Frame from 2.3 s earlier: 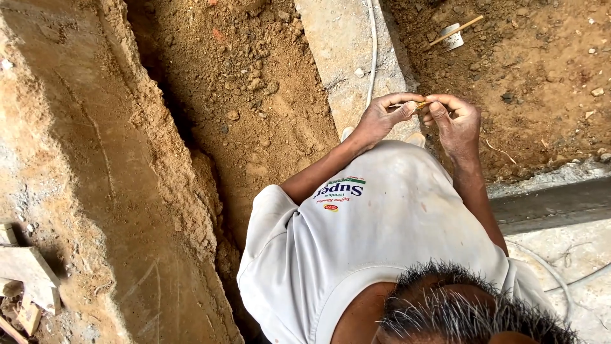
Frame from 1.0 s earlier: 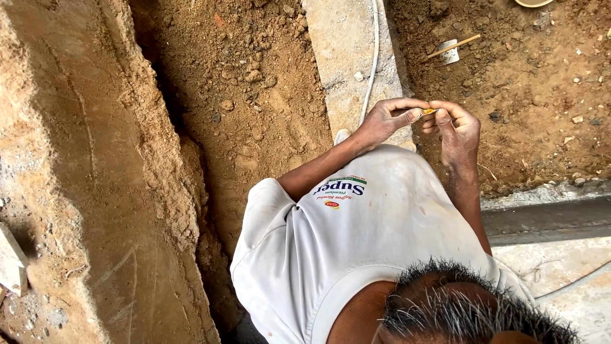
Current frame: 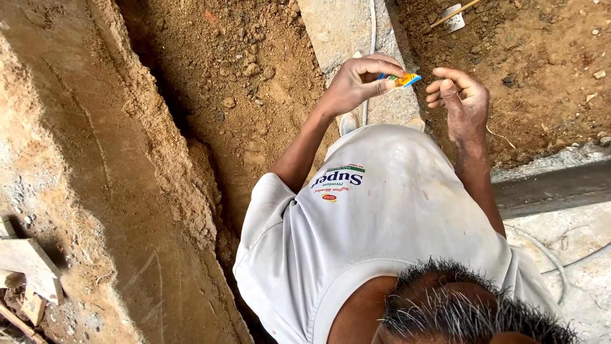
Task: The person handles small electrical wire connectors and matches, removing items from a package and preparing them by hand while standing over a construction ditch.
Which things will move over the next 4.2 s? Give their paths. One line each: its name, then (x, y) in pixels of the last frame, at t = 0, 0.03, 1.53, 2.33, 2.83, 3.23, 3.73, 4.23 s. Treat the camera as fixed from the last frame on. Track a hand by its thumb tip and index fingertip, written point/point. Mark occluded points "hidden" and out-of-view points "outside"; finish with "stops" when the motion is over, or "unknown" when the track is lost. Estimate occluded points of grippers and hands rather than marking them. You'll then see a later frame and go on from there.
small yellow and blue packet: (403, 80) (404, 83) (397, 97) (407, 93) (404, 90) (403, 93) (399, 95) (398, 97)
left hand: (393, 85)/(400, 71) (392, 88)/(400, 75) (390, 87)/(392, 102) (400, 97)/(410, 87) (399, 94)/(408, 83) (399, 98)/(410, 84) (389, 99)/(402, 86) (395, 99)/(403, 88)
right hand: (446, 81)/(437, 71) (446, 81)/(438, 71) (419, 98)/(415, 98) (423, 90)/(418, 88) (424, 84)/(419, 83) (421, 85)/(416, 83) (417, 87)/(413, 85) (414, 92)/(414, 88)

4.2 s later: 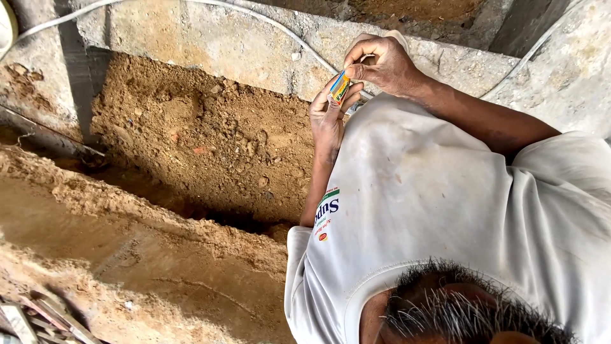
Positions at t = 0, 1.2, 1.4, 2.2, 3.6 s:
small yellow and blue packet: (340, 87) (339, 101) (341, 87) (349, 83) (332, 80)
left hand: (338, 92)/(342, 73) (338, 92)/(336, 76) (341, 94)/(339, 76) (349, 92)/(349, 75) (325, 93)/(328, 77)
right hand: (347, 75)/(348, 67) (343, 92)/(341, 90) (346, 77)/(342, 71) (355, 61)/(355, 63) (364, 52)/(362, 50)

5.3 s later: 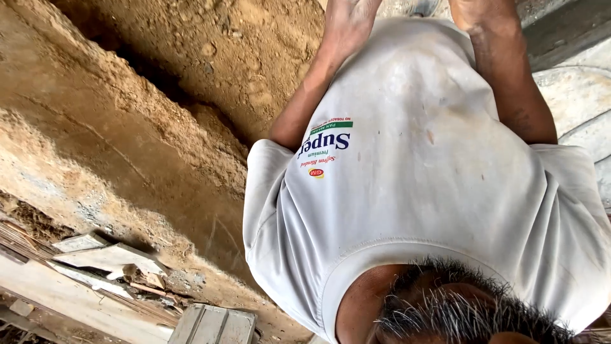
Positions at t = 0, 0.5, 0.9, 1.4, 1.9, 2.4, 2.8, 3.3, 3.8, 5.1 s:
small yellow and blue packet: hidden hidden hidden hidden outside outside outside outside outside (401, 35)
small round white container: hidden hidden hidden hidden outside outside outside outside outside (402, 24)
left hand: outside/(372, 11) (369, 17)/(377, 18) unknown

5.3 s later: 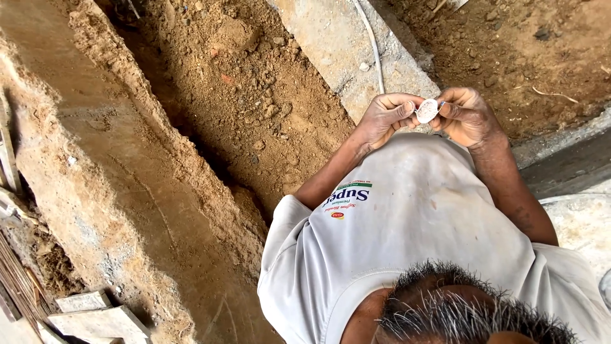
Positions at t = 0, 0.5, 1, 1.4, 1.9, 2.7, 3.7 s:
small yellow and blue packet: (427, 115) (422, 104) (409, 107) (401, 103) (402, 100) (406, 101) (415, 97)
small round white container: (427, 111) (430, 103) (418, 99) (409, 96) (408, 93) (411, 95) (401, 102)
left hand: (409, 105)/(422, 102) (409, 102)/(419, 99) (413, 114)/(416, 102) (407, 110)/(409, 101) (399, 103)/(405, 92) (401, 104)/(406, 93) (392, 97)/(400, 91)
right hand: (448, 107)/(442, 107) (444, 101)/(439, 97) (439, 101)/(431, 99) (436, 95)/(423, 97) (432, 92)/(423, 97) (436, 91)/(423, 95) (431, 93)/(422, 95)

